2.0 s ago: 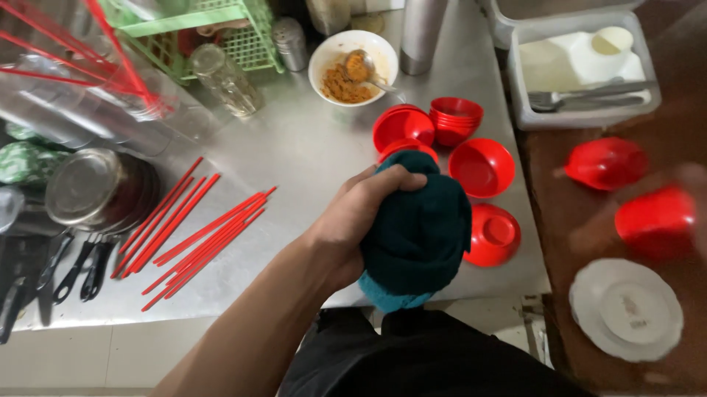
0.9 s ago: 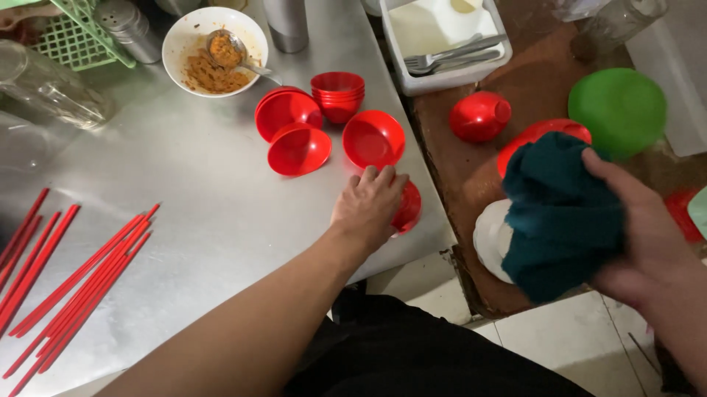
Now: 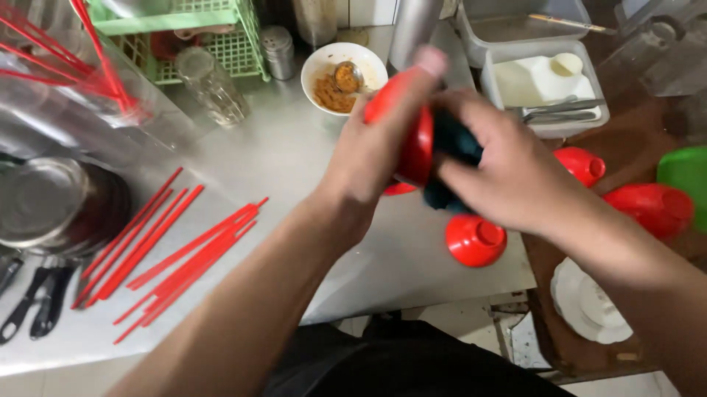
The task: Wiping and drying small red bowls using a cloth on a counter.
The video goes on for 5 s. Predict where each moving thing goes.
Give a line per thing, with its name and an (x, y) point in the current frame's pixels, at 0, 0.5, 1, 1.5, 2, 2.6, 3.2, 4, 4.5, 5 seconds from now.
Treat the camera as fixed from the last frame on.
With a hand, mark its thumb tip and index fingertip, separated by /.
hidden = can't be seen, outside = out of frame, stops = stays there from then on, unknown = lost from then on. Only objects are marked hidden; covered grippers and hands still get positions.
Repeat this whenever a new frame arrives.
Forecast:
dark teal cloth: (451, 154) (311, 195) (226, 256) (167, 219) (146, 219) (187, 219) (179, 225) (191, 198) (200, 213) (175, 189)
small red bowl: (402, 124) (249, 139) (165, 179) (100, 162) (51, 152) (148, 144) (138, 154) (120, 140) (182, 143) (135, 127)
left hand: (414, 63)/(442, 98) (234, 55)/(319, 113) (158, 119)/(241, 155) (91, 116)/(204, 145) (15, 68)/(176, 116) (116, 69)/(231, 130) (143, 99)/(234, 148) (147, 111)/(185, 152) (170, 89)/(256, 150) (165, 82)/(235, 132)
right hand: (438, 158)/(422, 117) (258, 212)/(279, 143) (186, 209)/(215, 177) (125, 229)/(163, 158) (96, 237)/(136, 154) (133, 193)/(179, 152) (121, 201)/(156, 162) (147, 200)/(180, 143) (148, 173)/(189, 147) (137, 174)/(180, 142)

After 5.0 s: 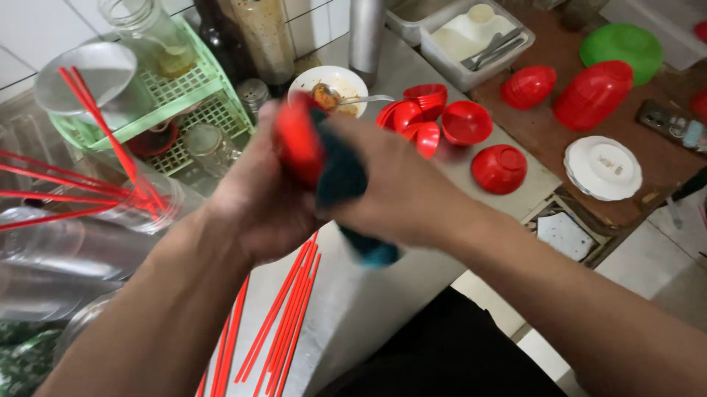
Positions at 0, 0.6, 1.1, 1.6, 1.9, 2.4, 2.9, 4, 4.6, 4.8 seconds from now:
dark teal cloth: (345, 182) (373, 186) (363, 167) (377, 200) (377, 218) (379, 187) (384, 191) (370, 192) (391, 188) (378, 153)
small red bowl: (300, 141) (335, 129) (315, 139) (341, 133) (343, 143) (340, 154) (351, 122) (336, 126) (357, 105) (323, 116)
left hand: (288, 105)/(350, 125) (310, 94)/(364, 114) (283, 72)/(356, 100) (318, 107)/(358, 126) (316, 104)/(369, 129) (311, 100)/(374, 139) (318, 79)/(386, 126) (292, 94)/(358, 112) (318, 85)/(376, 103) (277, 69)/(370, 114)
right hand: (316, 181)/(326, 146) (324, 172)/(335, 143) (326, 199)/(323, 134) (329, 183)/(333, 140) (327, 187)/(339, 155) (340, 219)/(344, 158) (334, 186)/(342, 142) (324, 192)/(331, 148) (336, 181)/(355, 124) (336, 191)/(348, 111)

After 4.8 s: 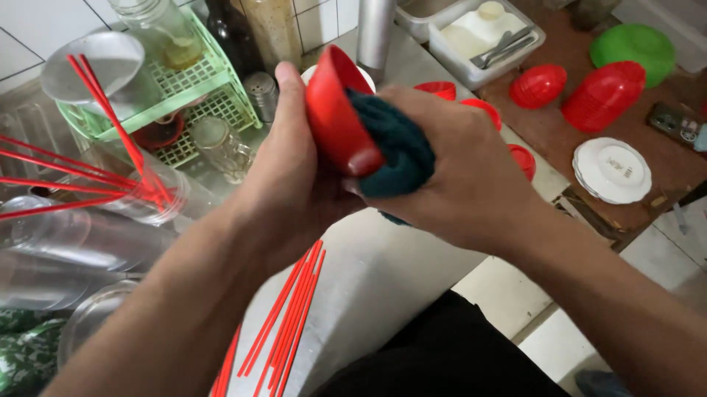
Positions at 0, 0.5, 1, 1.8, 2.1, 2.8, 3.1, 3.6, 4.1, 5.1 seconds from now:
dark teal cloth: (395, 152) (401, 189) (366, 196) (450, 160) (487, 150) (499, 123) (504, 108) (501, 127) (508, 130) (465, 149)
small red bowl: (340, 112) (365, 99) (328, 174) (392, 142) (426, 100) (435, 127) (447, 108) (457, 91) (456, 90) (408, 105)
left hand: (295, 63)/(387, 112) (321, 71)/(381, 79) (295, 133)/(350, 167) (355, 112)/(410, 127) (399, 78)/(422, 104) (399, 94)/(438, 92) (414, 77)/(451, 78) (429, 81)/(459, 90) (427, 80)/(461, 85) (372, 94)/(411, 111)
right hand: (352, 190)/(366, 108) (340, 179)/(358, 117) (336, 221)/(337, 177) (421, 175)/(408, 141) (455, 134)/(432, 105) (479, 136)/(454, 100) (488, 132)/(463, 100) (477, 119)/(449, 93) (488, 127)/(459, 98) (436, 159)/(417, 112)

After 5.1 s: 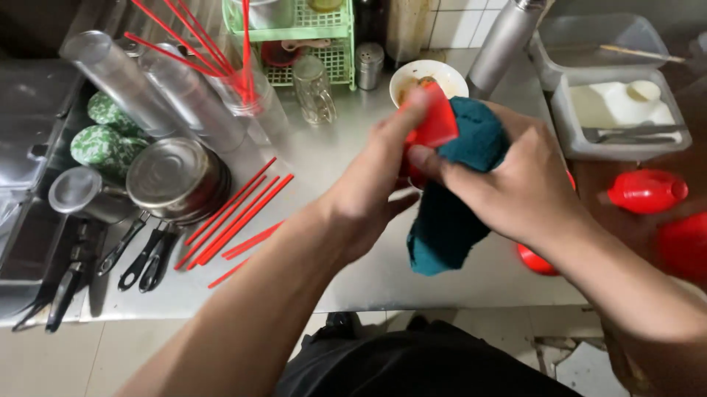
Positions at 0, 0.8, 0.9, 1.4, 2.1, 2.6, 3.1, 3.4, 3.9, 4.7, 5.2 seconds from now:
dark teal cloth: (455, 187) (380, 169) (380, 170) (371, 169) (369, 141) (401, 161) (397, 148) (392, 180) (378, 201) (543, 171) (547, 178)
small red bowl: (431, 121) (363, 127) (349, 128) (377, 117) (352, 87) (388, 103) (388, 103) (394, 98) (386, 121) (584, 146) (607, 121)
left hand: (393, 92)/(441, 132) (344, 84)/(385, 110) (313, 64)/(392, 115) (348, 78)/(392, 108) (337, 43)/(400, 106) (339, 36)/(412, 106) (356, 63)/(427, 132) (347, 57)/(431, 120) (403, 144)/(372, 100) (557, 175)/(551, 109) (558, 139)/(551, 145)
right hand: (419, 179)/(434, 131) (339, 187)/(367, 126) (336, 185)/(366, 126) (340, 164)/(362, 123) (333, 148)/(371, 96) (361, 151)/(391, 119) (356, 148)/(393, 107) (378, 116)/(396, 92) (412, 146)/(466, 94) (604, 107)/(561, 116) (627, 87)/(591, 86)

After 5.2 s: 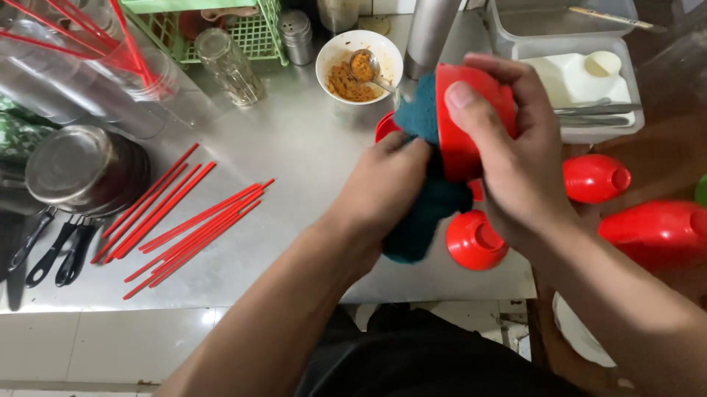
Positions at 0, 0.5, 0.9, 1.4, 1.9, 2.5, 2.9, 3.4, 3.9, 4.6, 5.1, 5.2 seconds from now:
dark teal cloth: (425, 182) (444, 131) (412, 198) (403, 202) (393, 187) (292, 176) (287, 171) (249, 179) (264, 196) (241, 187) (207, 187) (191, 186)
small red bowl: (473, 121) (481, 116) (475, 146) (472, 164) (428, 178) (300, 141) (289, 174) (250, 147) (241, 150) (223, 141) (162, 126) (145, 118)
left hand: (430, 139)/(439, 141) (439, 160)/(437, 156) (433, 162)/(445, 185) (439, 183)/(445, 194) (417, 186)/(415, 205) (328, 163)/(335, 172) (292, 179)/(290, 185) (254, 159)/(267, 132) (262, 159)/(291, 153) (236, 138)/(267, 133) (208, 129)/(249, 140) (193, 112)/(234, 167)
right hand: (481, 82)/(465, 73) (490, 56)/(445, 100) (452, 151)/(457, 105) (441, 153)/(454, 114) (432, 126)/(424, 118) (323, 116)/(344, 103) (311, 124)/(304, 144) (258, 129)/(301, 116) (260, 133)/(309, 112) (242, 117)/(290, 100) (202, 112)/(238, 79) (188, 109)/(224, 71)

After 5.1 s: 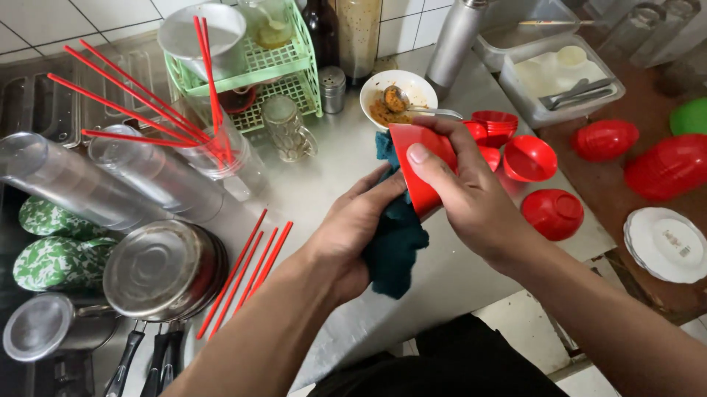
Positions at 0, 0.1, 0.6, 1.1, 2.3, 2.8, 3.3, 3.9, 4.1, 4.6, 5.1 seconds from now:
dark teal cloth: (394, 226) (387, 228) (396, 173) (398, 217) (458, 178) (476, 185) (471, 199) (534, 200) (564, 218) (606, 252) (572, 227)
small red bowl: (423, 165) (418, 162) (431, 157) (441, 169) hidden hidden hidden outside stops
small red bowl: (492, 159) (492, 159) (492, 159) (492, 159) (492, 159) (492, 159) (492, 159) (492, 159) (492, 159) (484, 166) (464, 159)
left hand: (403, 169)/(409, 174) (387, 159)/(413, 199) (426, 180)/(413, 154) (410, 155)/(426, 182) (449, 139)/(452, 157) (469, 147)/(469, 166) (466, 161)/(462, 176) (484, 174)/(482, 189) (480, 170)/(471, 169) (477, 192)/(467, 178) (434, 173)/(398, 157)
right hand: (422, 150)/(413, 121) (415, 150)/(406, 117) (441, 122)/(407, 127) (440, 154)/(418, 131) (599, 163)/(581, 169) unknown

